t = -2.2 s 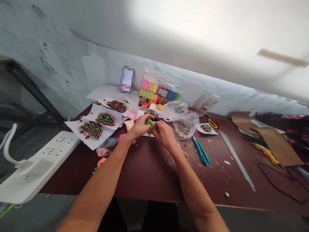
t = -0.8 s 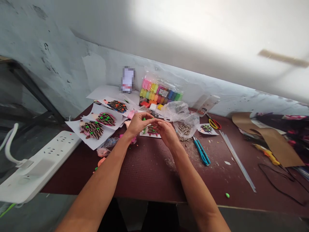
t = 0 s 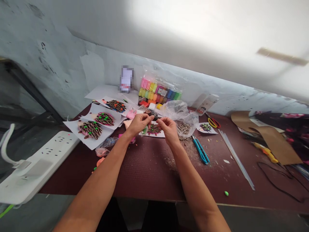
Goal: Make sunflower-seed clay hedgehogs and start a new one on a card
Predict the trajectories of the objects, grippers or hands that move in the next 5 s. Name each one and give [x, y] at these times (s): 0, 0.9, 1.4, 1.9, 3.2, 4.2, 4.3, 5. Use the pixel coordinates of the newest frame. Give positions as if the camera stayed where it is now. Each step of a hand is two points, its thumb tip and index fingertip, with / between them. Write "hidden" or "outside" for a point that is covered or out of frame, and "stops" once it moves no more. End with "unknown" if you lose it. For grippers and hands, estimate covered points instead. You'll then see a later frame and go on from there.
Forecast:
right hand: [157, 119]/[159, 122] [155, 120]/[155, 122] [155, 120]/[156, 124] [154, 122]/[156, 123] [160, 128]/[158, 128] [157, 128]/[156, 128] stops

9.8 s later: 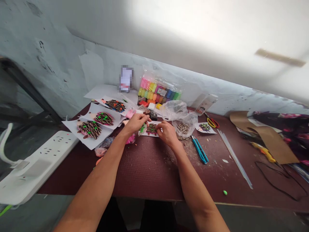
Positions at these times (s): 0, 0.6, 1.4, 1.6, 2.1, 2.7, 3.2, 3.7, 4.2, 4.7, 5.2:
green clay in clear plastic wrapper: [142, 130] [146, 126] [153, 122] [166, 117] [171, 124] stops
left hand: [152, 116]/[151, 122] [151, 116]/[151, 119] [151, 116]/[151, 114] [143, 113]/[145, 112] [138, 119]/[142, 118] [136, 121]/[141, 119] [137, 121]/[142, 118] [138, 122]/[144, 119] [140, 122]/[143, 123] stops
right hand: [159, 129]/[155, 129] [160, 124]/[157, 124] [162, 121]/[160, 124] [171, 121]/[170, 123] [181, 126]/[179, 126] [172, 124]/[171, 127] [167, 128]/[166, 127] stops

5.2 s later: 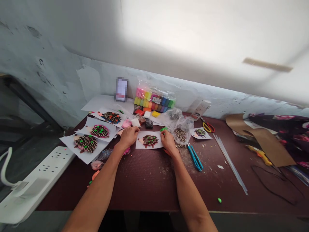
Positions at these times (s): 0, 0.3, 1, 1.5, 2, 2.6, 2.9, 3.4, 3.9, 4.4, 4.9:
white card with seed-and-clay hedgehog: [150, 140] [151, 140] [146, 136] [128, 135] [109, 131] [102, 129] [102, 130] [101, 129] stops
left hand: [137, 132]/[139, 132] [138, 132]/[141, 132] [133, 128]/[137, 126] [115, 126]/[121, 124] [93, 122]/[101, 121] [89, 120]/[95, 117] [87, 120]/[94, 118] stops
right hand: [162, 135]/[159, 134] [163, 135]/[160, 135] [159, 132]/[158, 132] [143, 133]/[143, 132] [124, 129]/[125, 128] [119, 126]/[117, 127] [118, 127]/[118, 127] [116, 127]/[117, 127] [115, 127]/[113, 123] [105, 142]/[107, 135] [108, 137]/[108, 140]

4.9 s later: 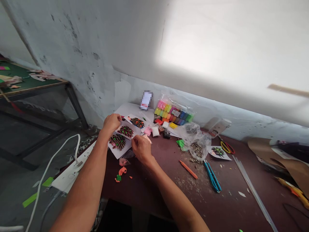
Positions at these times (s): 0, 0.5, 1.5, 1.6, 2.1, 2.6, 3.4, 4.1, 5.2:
blank white card: [175, 132] [175, 132] [175, 132] [175, 132] [175, 132] [175, 131] [174, 131] [169, 139] [168, 144]
left hand: [117, 122]/[121, 121] [119, 123]/[122, 120] [155, 131]/[159, 132] [160, 137]/[162, 139] [163, 144]/[164, 145] [163, 144]/[164, 144] [163, 145]/[164, 144] [164, 134]/[162, 135] [160, 134]/[157, 137]
right hand: [133, 140]/[133, 143] [133, 140]/[133, 142] [155, 140]/[153, 142] [163, 140]/[160, 140] [171, 136]/[169, 133] [172, 132]/[171, 133] [175, 130]/[174, 130] [163, 146]/[160, 147] [178, 144]/[176, 149]

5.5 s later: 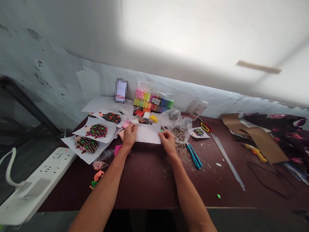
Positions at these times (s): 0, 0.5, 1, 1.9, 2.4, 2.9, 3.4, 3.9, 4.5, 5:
blank white card: [148, 133] [148, 137] [148, 139] [150, 141] [151, 144] [151, 143] [151, 144] [154, 146] stops
left hand: [138, 125]/[137, 129] [139, 130]/[139, 132] [136, 132]/[138, 125] [138, 130]/[142, 129] [141, 132]/[142, 132] [141, 132]/[143, 133] [141, 131]/[143, 132] [137, 132]/[140, 130] [142, 136]/[146, 133] [139, 136]/[145, 134]
right hand: [159, 133]/[160, 136] [159, 136]/[159, 139] [161, 136]/[159, 137] [163, 138]/[161, 138] [163, 136]/[162, 134] [160, 137]/[159, 134] [161, 136]/[158, 135] [163, 138]/[160, 135] [160, 139]/[157, 137] [164, 137]/[161, 131]

